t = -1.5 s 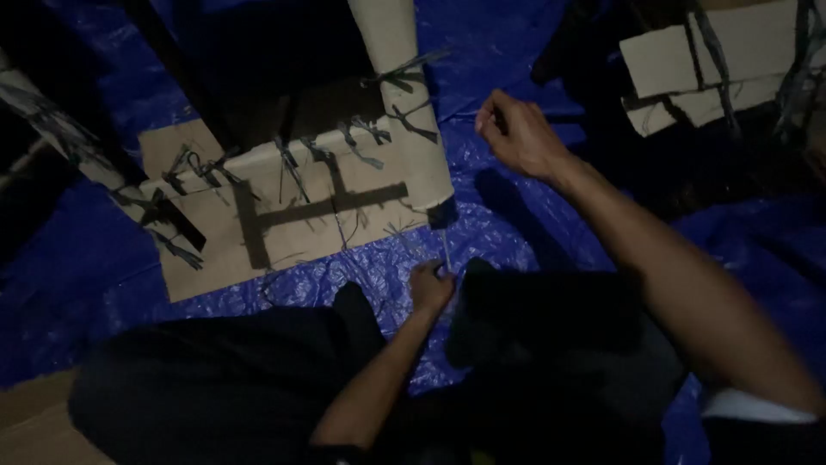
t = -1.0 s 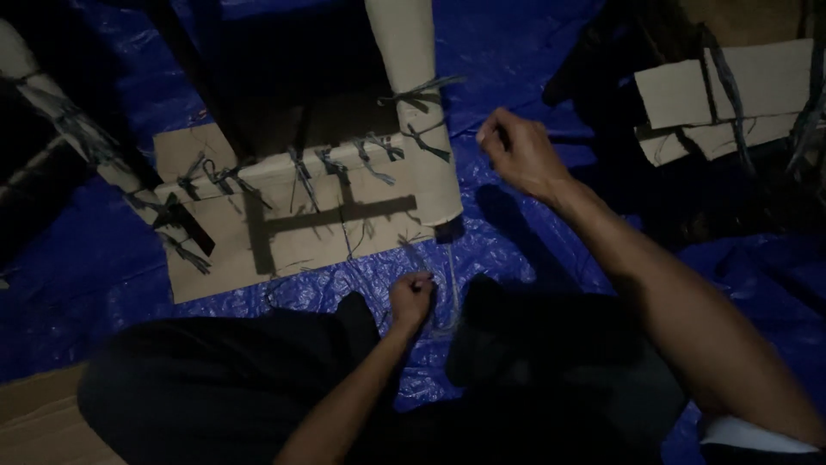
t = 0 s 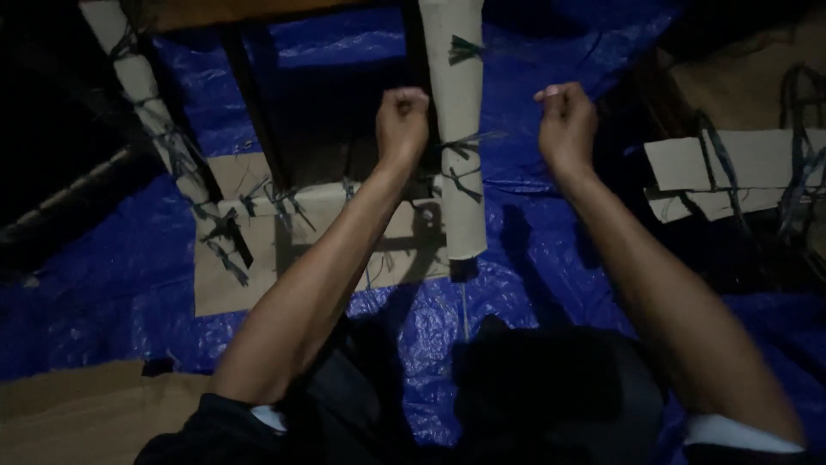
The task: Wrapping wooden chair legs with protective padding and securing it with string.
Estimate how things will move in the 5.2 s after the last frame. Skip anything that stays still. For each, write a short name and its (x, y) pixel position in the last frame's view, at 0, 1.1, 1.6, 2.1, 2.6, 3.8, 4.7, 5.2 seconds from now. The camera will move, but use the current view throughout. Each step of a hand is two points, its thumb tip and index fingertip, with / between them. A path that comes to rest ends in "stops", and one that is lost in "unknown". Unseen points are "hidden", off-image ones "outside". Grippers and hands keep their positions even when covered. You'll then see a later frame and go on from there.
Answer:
gray plastic raffia string: (454, 54) (428, 111) (490, 110) (471, 103) (468, 98) (447, 110) (456, 104) (448, 101)
left hand: (425, 99)/(421, 93) (413, 102)/(424, 97) (421, 87)/(423, 81) (464, 114)/(462, 103) (442, 113)/(437, 93) (428, 94)/(440, 90) (453, 99)/(458, 127) (439, 94)/(450, 100)
right hand: (552, 84)/(543, 96) (488, 112)/(493, 120) (501, 101)/(508, 108) (488, 93)/(483, 99) (479, 111)/(480, 109) (449, 111)/(452, 111) (459, 116)/(464, 107) (460, 110)/(466, 100)

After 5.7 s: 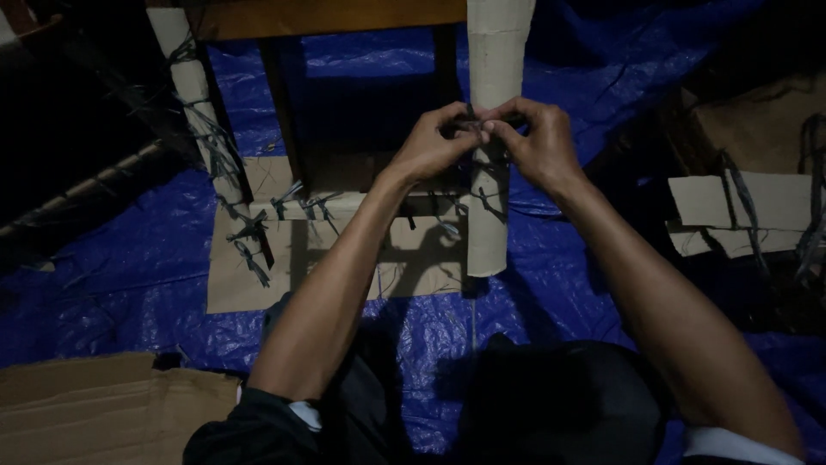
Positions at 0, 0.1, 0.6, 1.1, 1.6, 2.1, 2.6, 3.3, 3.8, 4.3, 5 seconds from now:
gray plastic raffia string: (474, 123) (473, 122) (474, 132) (474, 134) (477, 128) (488, 112) (479, 113) (495, 134) (491, 113) (491, 112) (488, 129)
left hand: (480, 136)/(480, 120) (481, 144)/(481, 116) (472, 135)/(481, 117) (465, 132)/(475, 112) (457, 130)/(462, 118) (488, 129)/(487, 110) (487, 110)/(482, 106) (495, 136)/(504, 123) (465, 96)/(483, 60) (482, 115)/(485, 104) (465, 118)/(478, 106)
right hand: (491, 124)/(492, 118) (489, 124)/(488, 117) (488, 122)/(487, 123) (484, 140)/(487, 130) (508, 141)/(498, 124) (499, 115)/(503, 108) (500, 118)/(502, 109) (500, 130)/(484, 115) (485, 124)/(486, 121) (486, 123)/(482, 123) (493, 121)/(490, 123)

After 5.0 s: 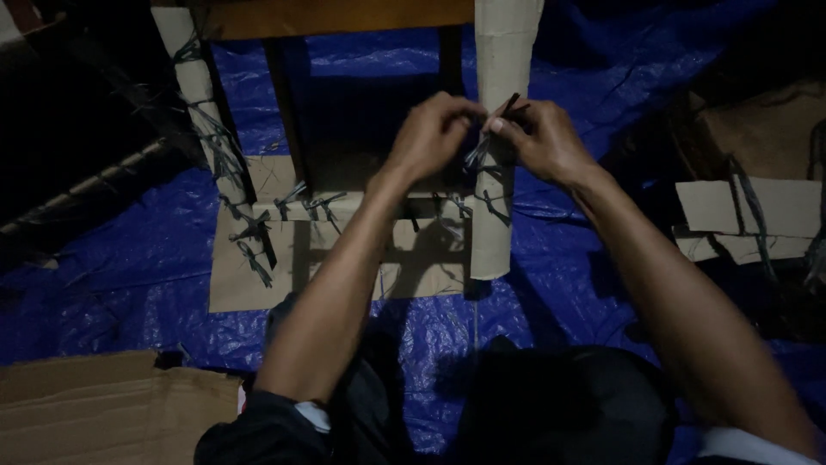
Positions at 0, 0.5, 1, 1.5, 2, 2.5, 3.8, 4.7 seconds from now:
gray plastic raffia string: (489, 130) (488, 122) (489, 124) (482, 127) (475, 124) (475, 119) (473, 129) (481, 121)
left hand: (466, 120)/(479, 108) (484, 114)/(476, 125) (483, 115)/(489, 124) (469, 116)/(471, 125) (452, 116)/(451, 117) (470, 119)/(465, 115) (464, 123)/(468, 112) (480, 131)/(467, 123)
right hand: (493, 123)/(491, 125) (503, 137)/(499, 126) (496, 133)/(496, 119) (501, 138)/(507, 131) (500, 124)/(501, 119) (479, 116)/(485, 112) (478, 123)/(487, 128) (483, 123)/(488, 127)

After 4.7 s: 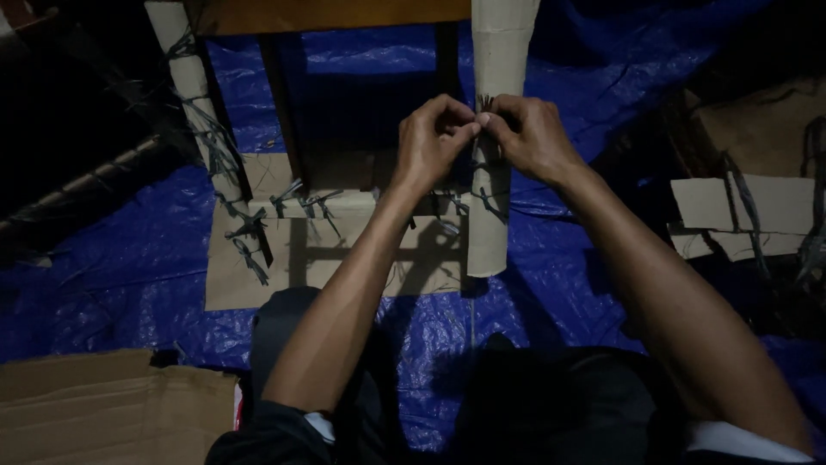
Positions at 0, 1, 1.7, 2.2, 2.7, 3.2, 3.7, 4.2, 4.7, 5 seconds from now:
gray plastic raffia string: (481, 114) (475, 125) (485, 126) (482, 125) (484, 124) (501, 138) stops
gray plastic raffia string: hidden hidden hidden hidden hidden hidden hidden (442, 314) (517, 167) (521, 136)
left hand: (480, 124)/(467, 116) (476, 129)/(473, 118) (481, 124)/(487, 112) (479, 126)/(481, 116) (472, 116)/(471, 110) (480, 207)/(480, 212) (424, 335)/(423, 330) (440, 324)/(432, 309) (507, 179)/(521, 151) (511, 143)/(521, 117)
right hand: (483, 116)/(488, 120) (490, 132)/(488, 114) (494, 123)/(500, 115) (494, 136)/(494, 122) (500, 136)/(503, 122) (584, 128)/(586, 131) (614, 151)/(594, 172) (609, 154)/(594, 172) (541, 162)/(524, 155) (547, 125)/(532, 137)

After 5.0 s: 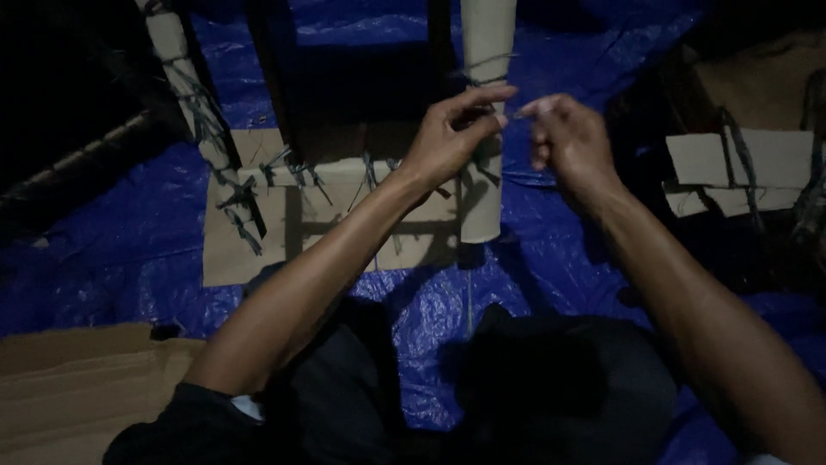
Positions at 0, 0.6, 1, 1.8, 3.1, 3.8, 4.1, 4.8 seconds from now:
gray plastic raffia string: (514, 116) (457, 91) (431, 79) (446, 63) (476, 77) (468, 81) (472, 78) (475, 75)
left hand: (504, 123)/(514, 95) (462, 69)/(474, 103) (461, 76)/(478, 81) (420, 54)/(426, 52) (479, 76)/(468, 73) (470, 84)/(465, 73) (469, 70)/(460, 76) (448, 65)/(450, 70)
right hand: (541, 105)/(525, 117) (511, 99)/(510, 87) (520, 100)/(513, 88) (541, 47)/(545, 50) (475, 80)/(471, 68) (481, 85)/(478, 72) (491, 94)/(485, 80) (502, 83)/(507, 80)

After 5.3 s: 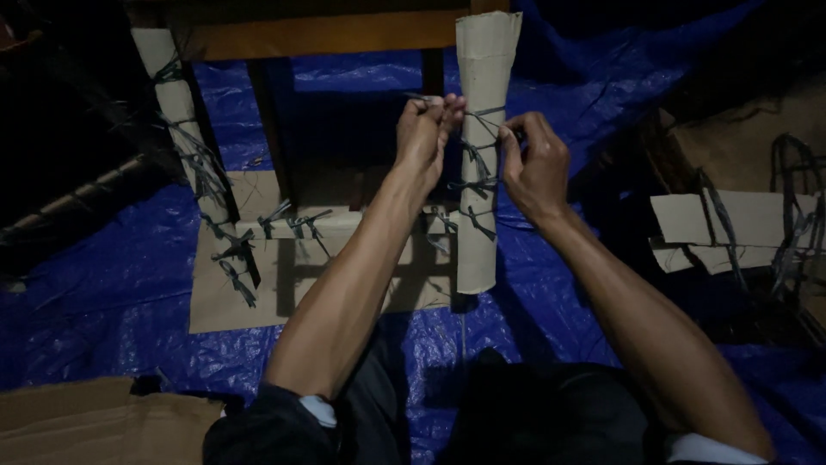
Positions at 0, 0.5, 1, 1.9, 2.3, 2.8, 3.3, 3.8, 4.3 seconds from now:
left hand: (440, 101)/(437, 103) (478, 123)/(479, 107) (457, 99)/(463, 103) (465, 117)/(481, 102) (477, 124)/(477, 112) (474, 115)/(486, 97) (477, 124)/(478, 114) (465, 107)/(463, 103) (477, 293)/(466, 293)
right hand: (505, 129)/(510, 128) (488, 111)/(492, 104) (492, 117)/(490, 111) (484, 120)/(481, 116) (491, 126)/(493, 111) (495, 123)/(496, 112) (484, 126)/(494, 119) (511, 139)/(515, 128) (582, 202)/(572, 209)

